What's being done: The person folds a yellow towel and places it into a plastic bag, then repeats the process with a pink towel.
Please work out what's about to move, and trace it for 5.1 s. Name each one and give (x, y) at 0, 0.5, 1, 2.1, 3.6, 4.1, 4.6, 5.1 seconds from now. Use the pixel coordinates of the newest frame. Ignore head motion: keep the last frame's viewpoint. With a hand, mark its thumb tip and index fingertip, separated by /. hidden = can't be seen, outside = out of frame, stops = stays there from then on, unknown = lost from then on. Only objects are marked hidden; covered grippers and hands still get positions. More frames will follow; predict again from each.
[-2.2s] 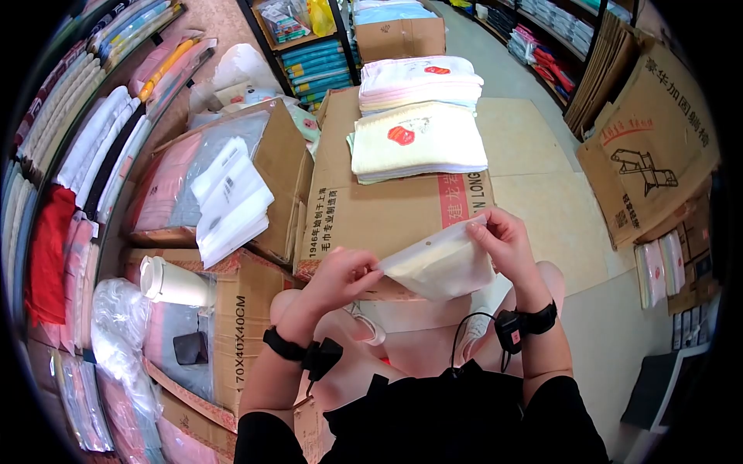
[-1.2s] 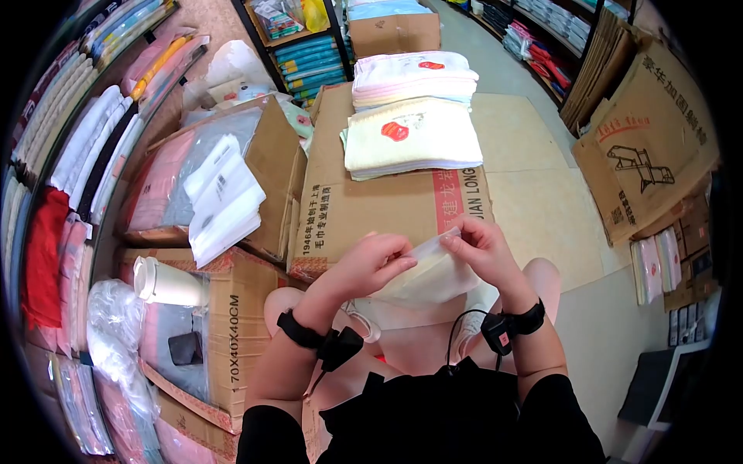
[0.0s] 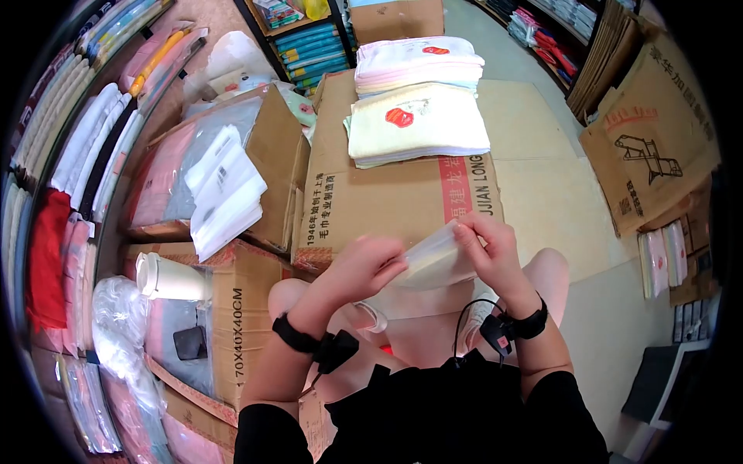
yellow towel in clear plastic bag: (434, 262) (456, 235) (417, 239) (385, 228) (343, 167) hidden hidden hidden
left hand: (406, 263)/(394, 261) (356, 280)/(353, 270) (389, 224)/(396, 222) (373, 233)/(383, 224) (337, 256)/(335, 226) (317, 267)/(327, 253) (366, 226)/(375, 227) (366, 208)/(372, 209)
right hand: (457, 227)/(459, 229) (506, 174)/(497, 187) (461, 195)/(442, 205) (432, 230)/(450, 197) (388, 198)/(384, 169) (292, 140)/(287, 137) (430, 171)/(430, 171) (375, 149)/(369, 132)

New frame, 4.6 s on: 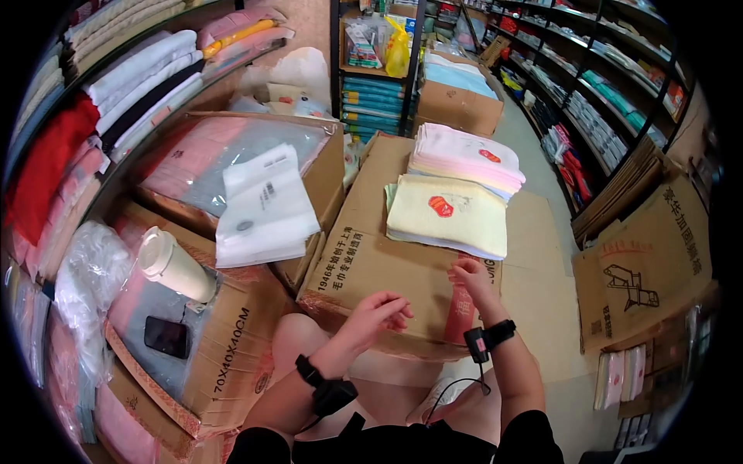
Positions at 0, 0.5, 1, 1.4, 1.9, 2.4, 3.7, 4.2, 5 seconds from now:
yellow towel with red label: (449, 211) (446, 208) (484, 196) (477, 294) (502, 243) (499, 273) (448, 212) (455, 215) (463, 208)
stack of blue and green towels: (443, 242) (443, 242) (443, 242) (443, 242) (443, 242) (443, 242) (443, 242) (443, 242) (463, 228)
left hand: (401, 298)/(405, 301) (393, 278)/(397, 281) (416, 266)/(421, 267) (426, 289)/(423, 290) (440, 280)/(471, 290) (429, 276)/(436, 272) (391, 204)/(389, 205) (396, 207)/(390, 207) (409, 193)/(409, 199)
right hand: (454, 264)/(452, 263) (410, 226)/(411, 209) (534, 195)/(521, 192) (529, 283)/(520, 272) (560, 242)/(545, 222) (561, 258)/(563, 246) (482, 249)/(483, 253) (501, 241)/(510, 243) (506, 222)/(499, 223)

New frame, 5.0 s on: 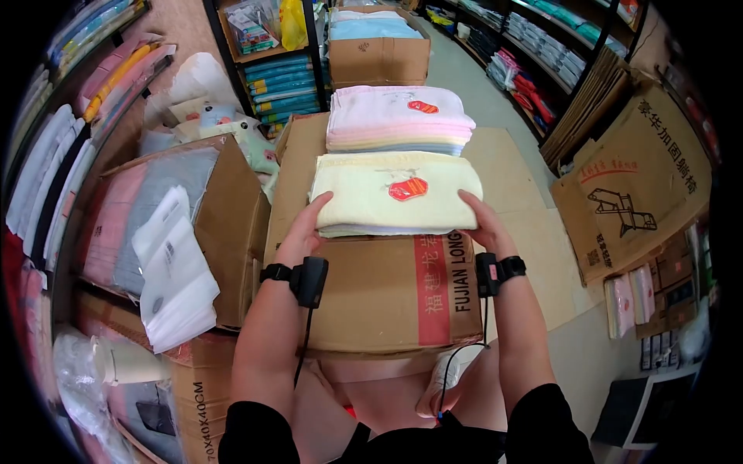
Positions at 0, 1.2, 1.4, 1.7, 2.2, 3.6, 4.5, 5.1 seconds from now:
yellow towel with red label: (397, 191) (399, 298) (394, 297) (321, 342) (339, 255) (371, 291) (356, 241) (394, 264)
stack of blue and green towels: (397, 226) (388, 285) (388, 286) (326, 301) (345, 268) (364, 295) (351, 331) (377, 298)
left hand: (327, 190)/(333, 192) (326, 318)/(315, 301) (328, 320)/(306, 298) (304, 324)/(300, 302) (246, 308)/(288, 284) (308, 326)/(313, 319) (296, 311)/(323, 302) (240, 313)/(298, 290)
right hand: (460, 191)/(452, 190) (467, 301)/(460, 287) (457, 312)/(471, 281) (382, 418)/(389, 381) (419, 279)/(395, 205) (438, 259)/(428, 255) (447, 283)/(407, 233) (508, 269)/(478, 231)

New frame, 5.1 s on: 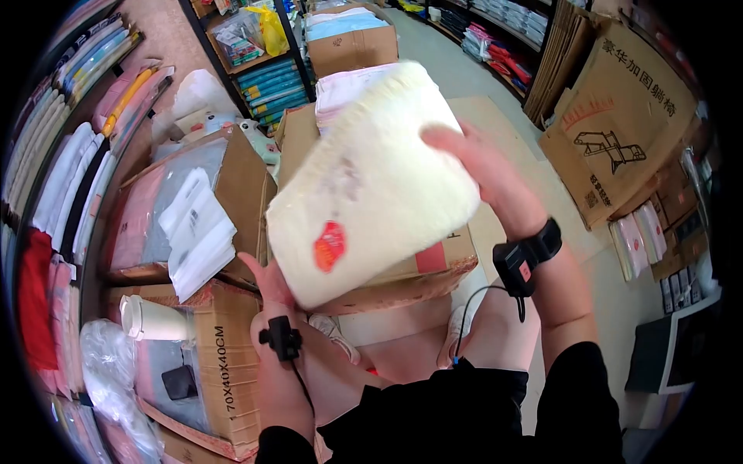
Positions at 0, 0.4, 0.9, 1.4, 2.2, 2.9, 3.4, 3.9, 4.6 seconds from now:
yellow towel with red label: (371, 186) (393, 225) (397, 239) (399, 269) stops
stack of blue and green towels: (375, 245) (388, 233) (392, 246) (394, 246) (394, 246) (394, 246) hidden hidden hidden
stack of pink and pastel towels: (342, 102) (342, 102) (342, 102) (342, 102) (363, 86) (370, 104) (402, 254) (397, 251) (393, 224)
pink towel with red label: (348, 84) (348, 84) (348, 84) (348, 84) (348, 84) (372, 83) (397, 221) (392, 227) (381, 213)
left hand: (253, 246)/(300, 226) (320, 232)/(327, 226) (325, 244)/(317, 240) (300, 111)/(292, 133) (320, 104)/(328, 111) (277, 121)/(287, 125) (308, 263)/(310, 259) (313, 258)/(300, 247) (308, 273)/(322, 281)
right hand: (426, 132)/(412, 126) (455, 196)/(450, 193) (457, 212)/(458, 214) (452, 85)/(456, 106) (415, 85)/(415, 98) (473, 92)/(462, 105) (480, 216)/(469, 209) (480, 225)/(480, 215) (437, 257)/(440, 224)

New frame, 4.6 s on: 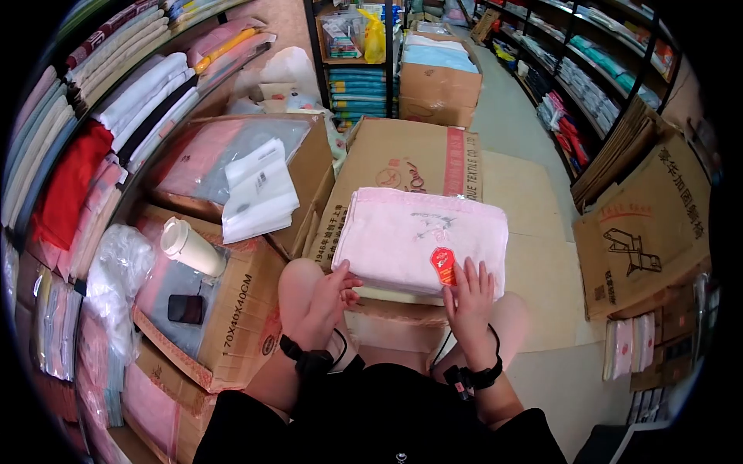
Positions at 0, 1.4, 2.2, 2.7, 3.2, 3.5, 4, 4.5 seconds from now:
pink towel with red label: (423, 238) (433, 239) (430, 237) (440, 233) (463, 234) (455, 228) (434, 224) (434, 223)
left hand: (346, 261)/(354, 271) (366, 236)/(371, 235) (362, 232)/(367, 231) (389, 215)/(384, 200) (442, 257)/(444, 242) (440, 253)/(441, 226) (425, 235)/(421, 211) (429, 248)/(421, 223)
right hand: (448, 286)/(460, 262) (498, 270)/(497, 260) (502, 259)/(499, 250) (498, 260)/(497, 251) (495, 262)/(493, 252) (483, 261)/(493, 235) (443, 266)/(439, 236) (446, 273)/(449, 236)

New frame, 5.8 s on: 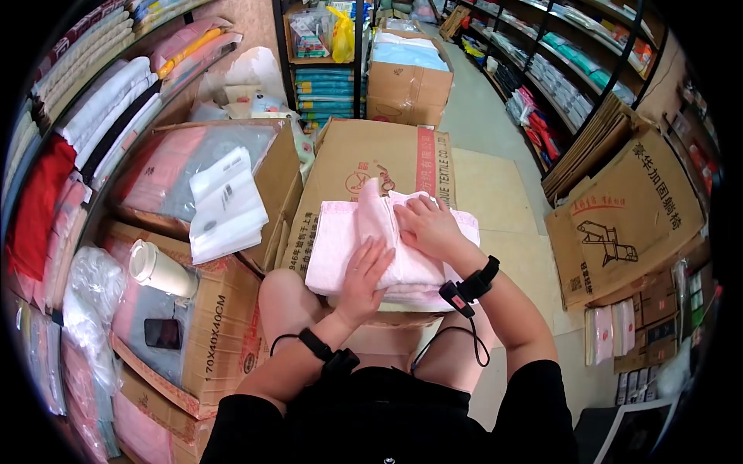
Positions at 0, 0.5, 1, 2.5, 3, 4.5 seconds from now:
pink towel with red label: (401, 240) (388, 243) (392, 241) (397, 243) (408, 249) (407, 254)
left hand: (382, 277)/(387, 246) (335, 239)/(335, 224) (352, 243)/(347, 226) (386, 274)/(405, 297) (396, 292)/(410, 297) (393, 244)/(382, 234)
right hand: (407, 228)/(399, 205) (409, 239)/(400, 219) (385, 242)/(381, 235) (400, 215)/(412, 195) (415, 217)/(421, 194) (404, 291)/(403, 244)

